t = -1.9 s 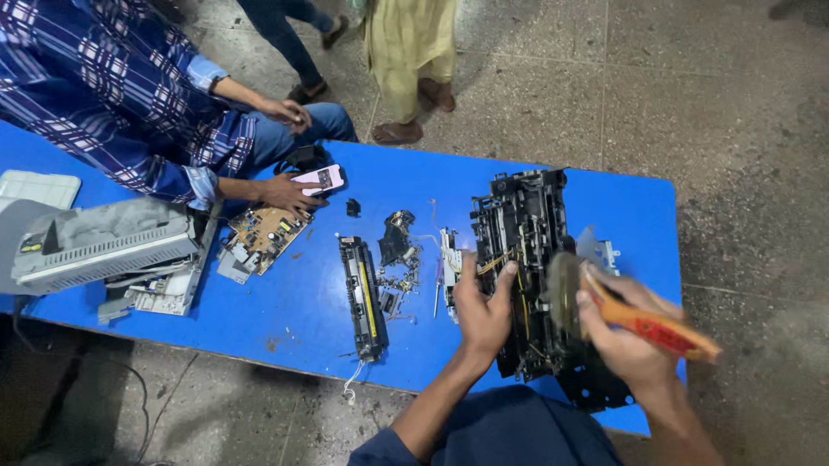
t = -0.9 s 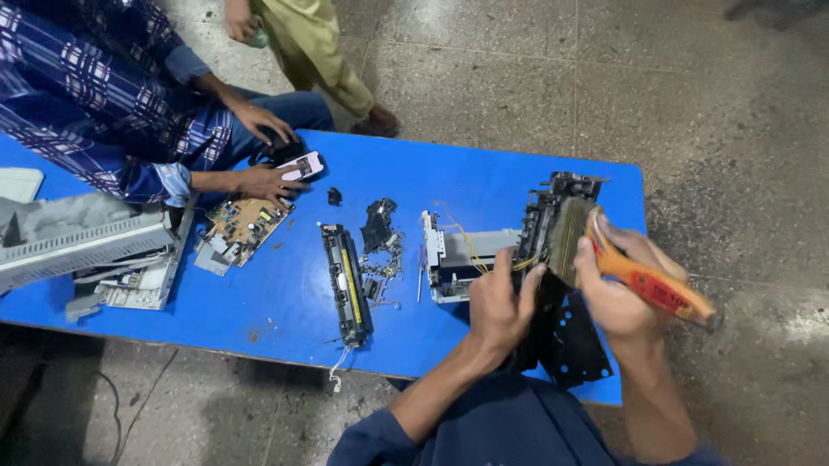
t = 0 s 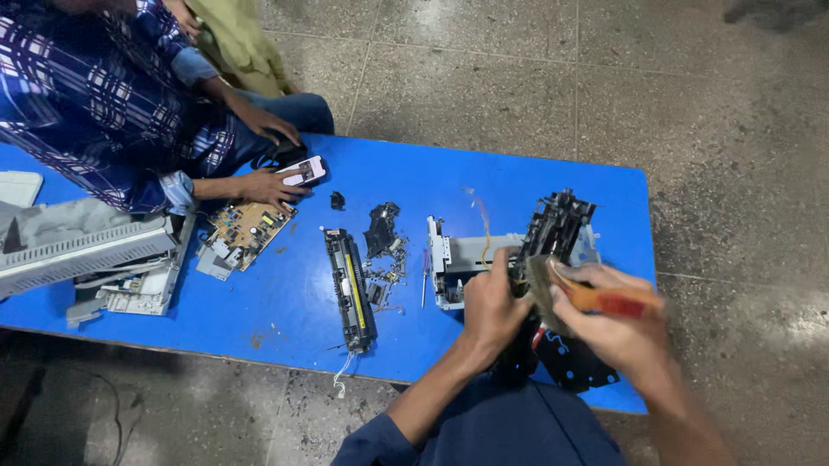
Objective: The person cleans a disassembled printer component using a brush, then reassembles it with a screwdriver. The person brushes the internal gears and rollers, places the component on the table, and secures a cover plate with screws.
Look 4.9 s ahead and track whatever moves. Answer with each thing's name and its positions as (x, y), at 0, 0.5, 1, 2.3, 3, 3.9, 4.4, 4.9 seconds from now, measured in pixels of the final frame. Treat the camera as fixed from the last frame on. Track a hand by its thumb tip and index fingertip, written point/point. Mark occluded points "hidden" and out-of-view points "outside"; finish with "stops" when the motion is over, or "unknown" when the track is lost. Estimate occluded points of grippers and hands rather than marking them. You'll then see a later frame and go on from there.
orange-handled paint brush: (586, 298) (594, 288) (582, 306) (709, 243) (613, 278) (603, 298) (592, 296) (616, 283)
black printer roller assembly: (541, 282) (540, 280) (538, 274) (523, 274) (517, 305) (521, 302) (517, 297) (508, 298)
left hand: (540, 286)/(517, 248) (540, 288)/(513, 254) (534, 287)/(517, 247) (502, 304)/(505, 271) (517, 299)/(503, 258) (520, 296)/(501, 254) (522, 299)/(497, 248) (514, 314)/(492, 253)
right hand: (554, 272)/(564, 252) (564, 277)/(578, 265) (558, 259)/(571, 249) (651, 216)/(674, 204) (574, 253)/(586, 230) (572, 272)/(588, 243) (567, 285)/(582, 250) (567, 272)/(607, 230)

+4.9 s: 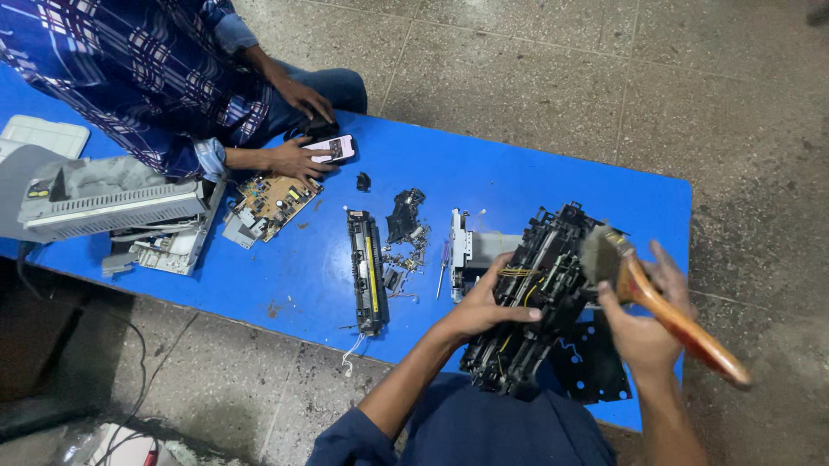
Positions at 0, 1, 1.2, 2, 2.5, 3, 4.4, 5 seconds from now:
orange-handled paint brush: (650, 298) (622, 285) (669, 267) (687, 282) (617, 313) (601, 341) (593, 303) (567, 311)
black printer roller assembly: (531, 298) (530, 299) (531, 298) (546, 305) (545, 303) (539, 299) (499, 219) (494, 206)
left hand: (535, 314)/(520, 249) (529, 317)/(522, 265) (530, 313)/(516, 260) (551, 327)/(545, 272) (554, 326)/(541, 268) (550, 321)/(538, 266) (470, 217)/(484, 200) (475, 210)/(476, 187)
right hand: (598, 279)/(649, 241) (604, 249)/(664, 228) (618, 244)/(680, 219) (641, 249)/(683, 224) (588, 288)/(614, 258) (562, 311)/(584, 277) (535, 287)/(558, 245) (523, 304)/(520, 255)

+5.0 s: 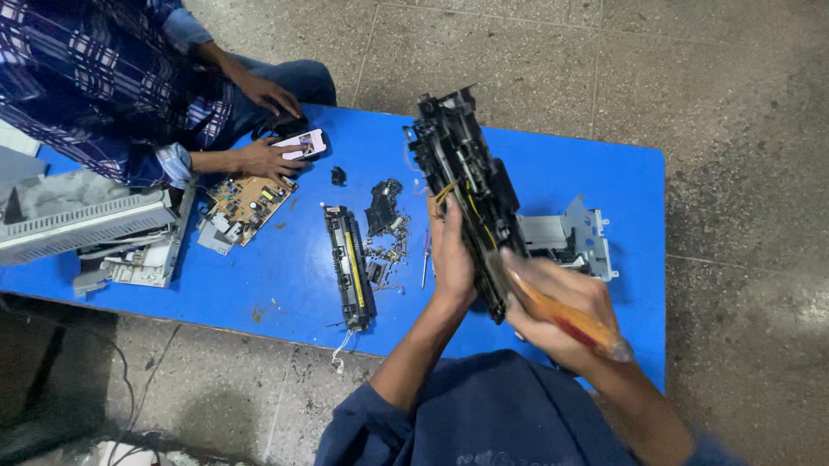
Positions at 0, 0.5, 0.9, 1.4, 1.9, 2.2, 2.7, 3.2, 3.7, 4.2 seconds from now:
orange-handled paint brush: (551, 307) (556, 316) (553, 312) (567, 277) (570, 320) (551, 367) (561, 308) (566, 280) (572, 263) (571, 305)
black printer roller assembly: (473, 205) (486, 230) (493, 247) (509, 254) (494, 243) (503, 251) (504, 244) (510, 242) (523, 248) (521, 261)
left hand: (453, 210)/(453, 186) (468, 221)/(447, 192) (481, 240)/(458, 210) (483, 250)/(477, 217) (450, 238)/(473, 223) (463, 234)/(481, 220) (473, 232)/(481, 221) (477, 227)/(488, 219) (490, 231)/(498, 211) (493, 239)/(502, 218)
right hand: (507, 303)/(500, 254) (516, 293)/(520, 251) (513, 293)/(518, 245) (518, 270)/(531, 229) (523, 313)/(533, 268) (505, 340)/(511, 288) (518, 295)/(531, 253) (526, 273)/(539, 236) (527, 260)/(544, 220) (528, 278)/(540, 235)

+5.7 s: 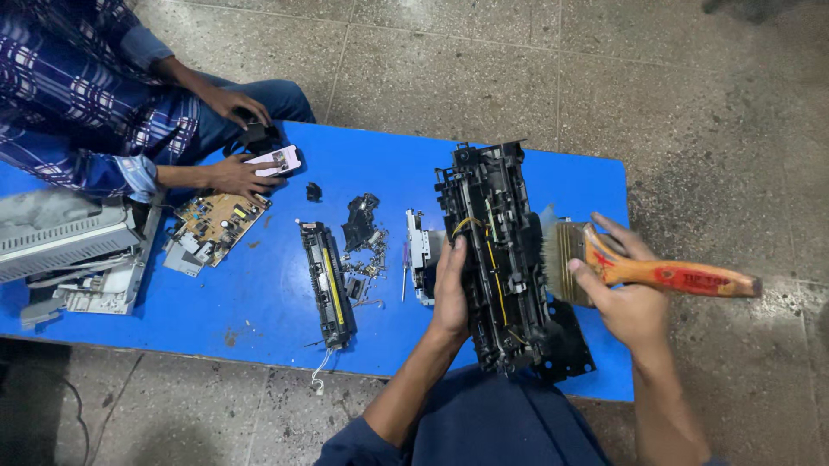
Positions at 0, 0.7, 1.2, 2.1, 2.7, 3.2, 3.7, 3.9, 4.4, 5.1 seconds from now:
orange-handled paint brush: (635, 271) (644, 251) (669, 253) (666, 310) (605, 363) (677, 328) (587, 338) stops
black printer roller assembly: (499, 256) (525, 275) (517, 276) (502, 251) (482, 232) (443, 229) (344, 253) (336, 269) (407, 285) (522, 311)
left hand: (461, 240)/(475, 218) (514, 272)/(524, 263) (491, 259)/(505, 243) (482, 252)/(491, 237) (458, 235)/(468, 226) (409, 233)/(428, 220) (315, 273)/(314, 247) (310, 286)/(308, 261) (379, 280)/(380, 239) (496, 273)/(504, 279)
right hand: (573, 263)/(595, 219) (568, 220)/(594, 177) (599, 213)/(633, 178) (600, 291)/(621, 252) (552, 339)/(567, 302) (631, 312)/(654, 289) (591, 341)/(608, 322) (565, 293)/(585, 264) (561, 294)/(577, 252) (528, 357)/(524, 320)

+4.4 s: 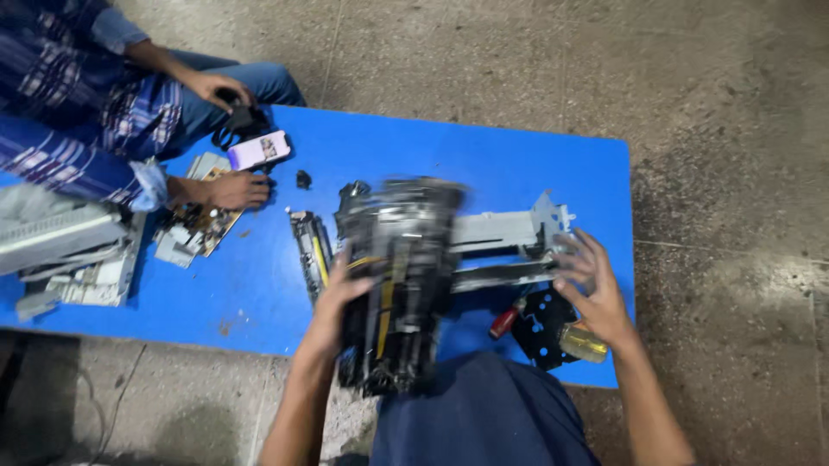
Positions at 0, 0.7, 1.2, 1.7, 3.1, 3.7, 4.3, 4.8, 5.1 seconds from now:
black printer roller assembly: (395, 285) (518, 301) (516, 303) (543, 283) (497, 247) (500, 248) (503, 246) (513, 245) (515, 246)
left hand: (364, 282)/(366, 237) (487, 268)/(496, 272) (516, 238)/(501, 232) (515, 229)/(505, 174) (409, 280)/(406, 266) (398, 282)/(389, 266) (440, 295)/(404, 276) (415, 279)/(405, 268) (419, 274)/(408, 262)
right hand: (557, 283)/(574, 237) (525, 348)/(520, 311) (525, 348)/(518, 321) (540, 328)/(540, 309) (490, 287)/(492, 282) (498, 320)/(493, 298) (508, 299)/(454, 229) (516, 303)/(462, 229) (511, 299)/(461, 228)

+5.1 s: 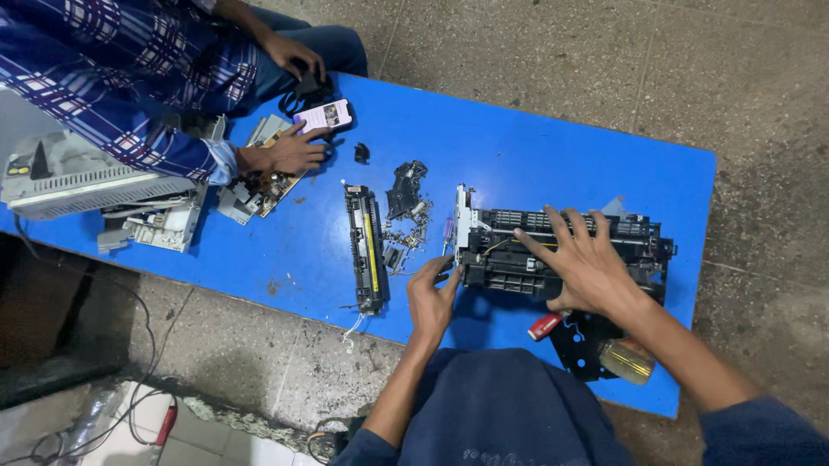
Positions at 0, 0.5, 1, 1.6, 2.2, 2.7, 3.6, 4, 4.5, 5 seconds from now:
left hand: (461, 267)/(451, 253) (459, 268)/(451, 250) (458, 266)/(452, 252) (457, 265)/(453, 250) (458, 265)/(453, 250) (456, 265)/(452, 250) (492, 283)/(467, 249) (485, 274)/(458, 244) (464, 249)/(457, 228) (458, 250)/(449, 217)
right hand: (552, 311)/(515, 229) (553, 317)/(515, 229) (554, 318)/(516, 228) (555, 319)/(521, 229) (558, 307)/(515, 227) (551, 314)/(508, 230) (542, 298)/(520, 247) (545, 300)/(518, 232) (530, 301)/(507, 228) (533, 302)/(506, 232)

